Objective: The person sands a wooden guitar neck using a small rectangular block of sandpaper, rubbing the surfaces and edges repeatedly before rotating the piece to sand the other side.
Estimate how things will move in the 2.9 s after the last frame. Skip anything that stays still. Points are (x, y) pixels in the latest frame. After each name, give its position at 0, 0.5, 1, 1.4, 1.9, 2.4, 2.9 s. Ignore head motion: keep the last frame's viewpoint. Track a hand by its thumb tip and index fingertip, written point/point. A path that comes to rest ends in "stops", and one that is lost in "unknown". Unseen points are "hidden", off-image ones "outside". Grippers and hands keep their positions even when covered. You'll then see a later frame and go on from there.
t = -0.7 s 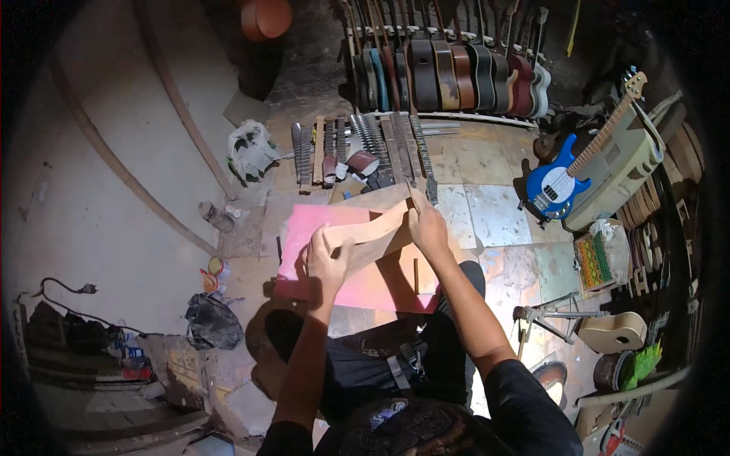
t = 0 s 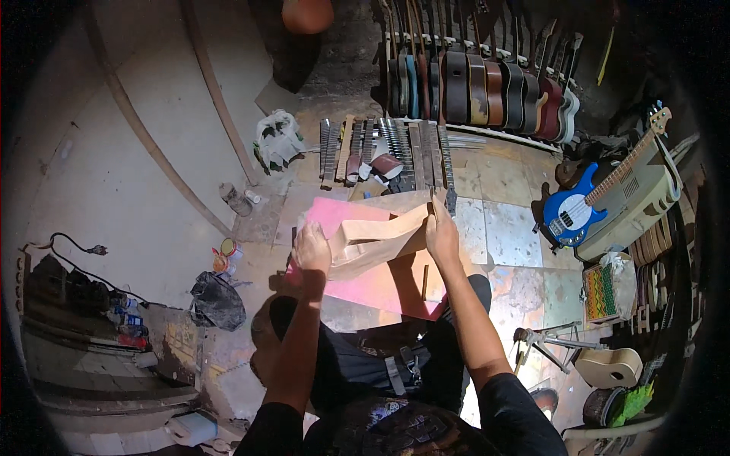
pale wooden guitar piece: (374, 237) (381, 236) (380, 236) (386, 227) (383, 224) (395, 234) (401, 244)
small rectangular sanding block: (432, 201) (434, 203) (434, 202) (363, 229) (363, 251) (451, 218) (443, 232)
left hand: (323, 231)/(316, 226) (388, 251)/(358, 219) (352, 248)/(334, 225) (343, 240)/(334, 215) (347, 248)/(330, 213) (381, 246)/(370, 225) (392, 262)/(382, 232)
right hand: (434, 220)/(435, 200) (434, 220)/(435, 197) (434, 218)/(436, 198) (367, 257)/(363, 224) (380, 276)/(360, 255) (448, 249)/(446, 221) (451, 228)/(451, 231)

